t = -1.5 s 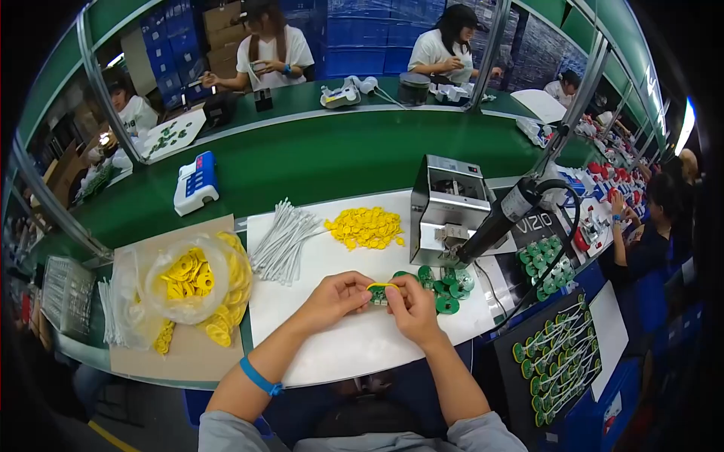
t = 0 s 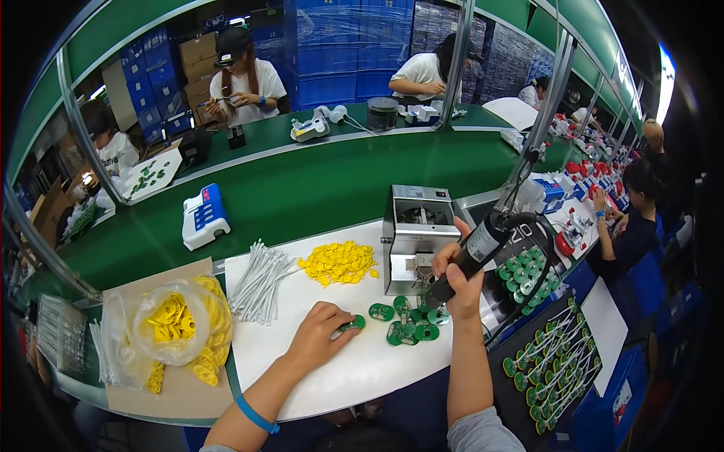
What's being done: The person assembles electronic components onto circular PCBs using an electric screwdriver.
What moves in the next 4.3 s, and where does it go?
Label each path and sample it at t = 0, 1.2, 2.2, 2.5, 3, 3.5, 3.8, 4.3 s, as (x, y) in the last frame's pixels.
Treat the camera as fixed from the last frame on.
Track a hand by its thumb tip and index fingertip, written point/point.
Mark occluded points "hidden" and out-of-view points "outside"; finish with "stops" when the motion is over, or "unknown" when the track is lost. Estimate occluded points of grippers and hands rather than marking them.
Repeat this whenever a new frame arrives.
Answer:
black electric screwdriver: (469, 258) (446, 222) (447, 231) (441, 238) (431, 247) (429, 245) (428, 246) (430, 236)
round green PCB with yellow cover: (354, 323) (348, 316) (334, 337) (330, 339) (325, 342) (330, 337) stops
left hand: (356, 332)/(353, 320) (350, 324)/(347, 314) (336, 345)/(332, 335) (332, 347)/(328, 337) (327, 350)/(324, 340) (332, 345)/(330, 334) stops
right hand: (446, 265)/(457, 220) (418, 213)/(430, 209) (450, 236)/(446, 200) (443, 246)/(437, 215) (426, 259)/(424, 227) (425, 255)/(425, 221) (424, 258)/(424, 225) (430, 233)/(422, 219)

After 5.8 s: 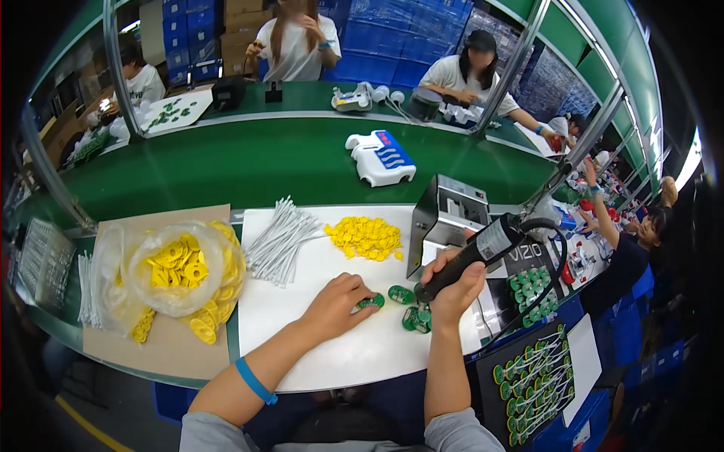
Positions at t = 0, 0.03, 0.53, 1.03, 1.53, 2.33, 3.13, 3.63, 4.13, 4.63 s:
black electric screwdriver: (472, 255) (463, 261) (424, 257) (421, 258) (432, 276) (413, 258) (506, 294) (543, 319) (529, 314) (531, 262)
round green PCB with yellow cover: (372, 301) (370, 301) (364, 298) (356, 297) (361, 316) (353, 304) (390, 334) (403, 337) (390, 329) (379, 314)
left hand: (374, 311)/(372, 302) (372, 311)/(370, 301) (363, 308)/(363, 297) (358, 307)/(356, 298) (362, 326)/(359, 316) (353, 315)/(351, 304) (389, 343)/(401, 329) (402, 354)/(409, 344) (386, 344)/(392, 334) (376, 325)/(381, 316)
right hand: (483, 263)/(465, 229) (475, 268)/(457, 232) (424, 272)/(418, 233) (420, 275)/(417, 231) (425, 298)/(422, 248) (409, 277)/(404, 240) (514, 309)/(489, 265) (552, 338)/(525, 295) (536, 328)/(516, 288) (542, 271)/(520, 229)

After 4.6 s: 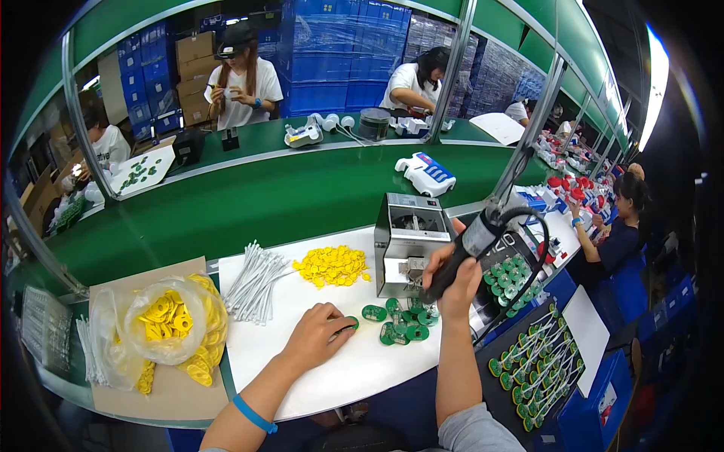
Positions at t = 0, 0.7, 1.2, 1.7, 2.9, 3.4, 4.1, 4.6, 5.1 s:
black electric screwdriver: (464, 253) (446, 234) (382, 278) (374, 276) (359, 286) (360, 286) (360, 284) (367, 284) (368, 282)
round green PCB with yellow cover: (351, 323) (354, 315) (327, 320) (325, 321) hidden hidden hidden hidden hidden
left hand: (350, 333)/(353, 325) (356, 322)/(359, 305) (339, 329)/(330, 289) (336, 330)/(324, 286) (357, 344)/(348, 312) (365, 341)/(357, 308) (391, 328)/(388, 308) (372, 332)/(362, 300) (357, 337)/(349, 312)
right hand: (470, 260)/(451, 226) (440, 229)/(428, 219) (354, 293)/(345, 261) (342, 296)/(337, 265) (349, 303)/(345, 282) (360, 303)/(353, 282) (390, 297)/(386, 272) (362, 297)/(359, 276) (345, 303)/(348, 274)

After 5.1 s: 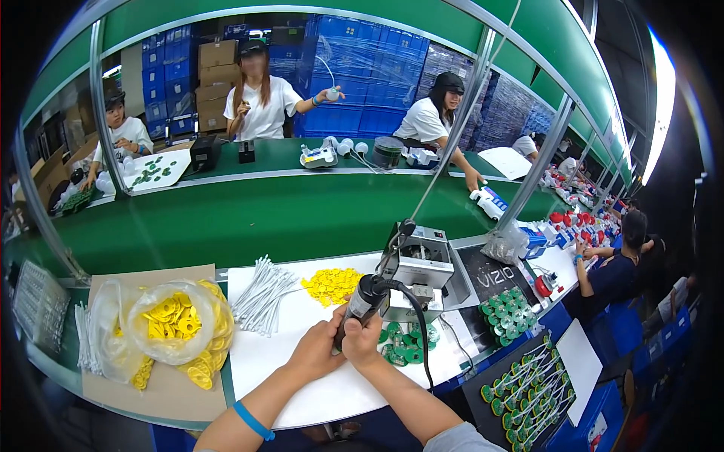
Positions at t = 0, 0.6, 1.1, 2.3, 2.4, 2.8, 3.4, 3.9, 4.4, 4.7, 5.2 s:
black electric screwdriver: (360, 306) (384, 298) (450, 277) stops
round green PCB with yellow cover: hidden (335, 350) (315, 346) (326, 353) (326, 352) (327, 316) (310, 295) (316, 298) (326, 301) (329, 301) (332, 302)
short white cable: hidden hidden hidden (269, 315) (279, 313) (353, 309) (339, 302) (345, 304) (357, 308) stops
left hand: (348, 354)/(343, 331) (341, 359)/(337, 325) (323, 359)/(319, 340) (335, 360)/(335, 342) (339, 355)/(339, 337) (336, 320)/(328, 306) (318, 304)/(309, 281) (323, 306)/(316, 284) (330, 309)/(326, 285) (332, 311)/(330, 287) (334, 314)/(332, 289)
right hand: (344, 322)/(348, 298) (373, 319)/(367, 286) (344, 322)/(354, 308) (263, 321)/(258, 314) (273, 319)/(266, 311) (345, 276)/(334, 272) (328, 301)/(326, 295) (332, 302)/(332, 296) (336, 304)/(337, 305) (340, 304)/(341, 308) (342, 306)/(341, 309)

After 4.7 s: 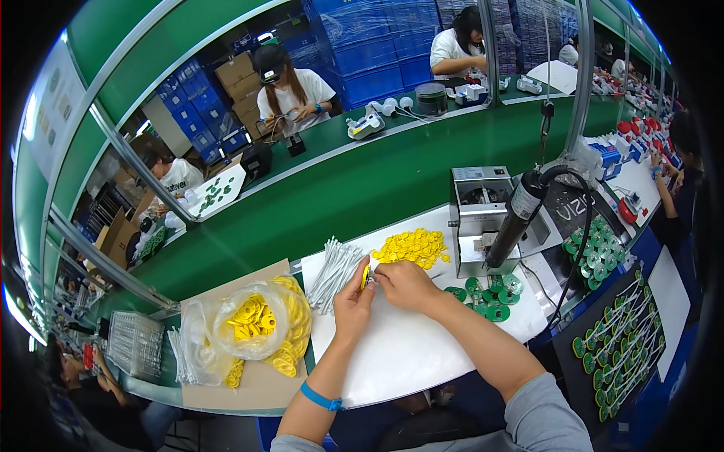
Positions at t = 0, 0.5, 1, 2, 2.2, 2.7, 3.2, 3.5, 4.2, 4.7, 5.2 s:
round green PCB with yellow cover: (366, 276) (370, 276) (364, 275) (359, 280) (351, 279) (347, 278) (343, 277) (343, 277) (336, 274) (352, 278) (469, 356)
short white cable: (405, 277) (404, 278) (403, 279) (388, 281) (382, 282) (375, 278) (363, 276) (363, 276) (357, 262) (324, 246) (451, 321)
left hand: (372, 286)/(365, 260) (374, 289)/(368, 262) (367, 286)/(363, 262) (374, 281)/(373, 266) (361, 276)/(359, 263) (346, 279)/(336, 260) (333, 280)/(327, 264) (335, 279)/(330, 265) (322, 276)/(317, 265) (318, 281)/(313, 276) (418, 301)/(446, 292)
right hand: (378, 277)/(382, 280) (380, 279)/(381, 282) (373, 281)/(374, 284) (381, 292)/(393, 286) (377, 287)/(386, 286) (358, 281)/(362, 280) (343, 281)/(348, 280) (345, 280)/(354, 280) (344, 269)/(348, 260) (335, 294)/(340, 277) (537, 375)/(546, 354)

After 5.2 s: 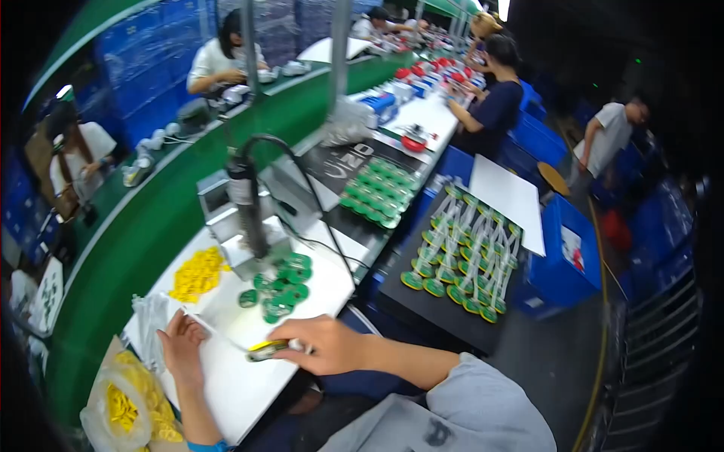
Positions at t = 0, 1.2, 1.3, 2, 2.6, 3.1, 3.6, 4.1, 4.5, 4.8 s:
round green PCB with yellow cover: (267, 349) (416, 289) stops
short white cable: (215, 330) (425, 259) stops
yellow plastic disc cover: hidden hidden hidden hidden (109, 404) (85, 400) (164, 330) (157, 346) (158, 350) (163, 351)
small yellow plastic button: hidden hidden hidden (150, 297) (168, 341) (174, 342) (172, 335) (163, 341) (166, 346) hidden
left hand: (156, 330)/(182, 309) (211, 332)/(213, 327) (206, 340)/(207, 336) (112, 412)/(107, 406) (122, 416)/(117, 406) (88, 389)/(81, 381) (160, 329)/(157, 318) (164, 351)/(145, 322) (166, 355)/(149, 329) (167, 357)/(150, 331)
right hand: (282, 357)/(273, 335) (324, 351)/(330, 348) (250, 351)/(250, 347) (172, 315)/(154, 299) (195, 351)/(171, 344) (189, 347)/(176, 342) (178, 336)/(174, 331) (165, 343)/(165, 338) stops

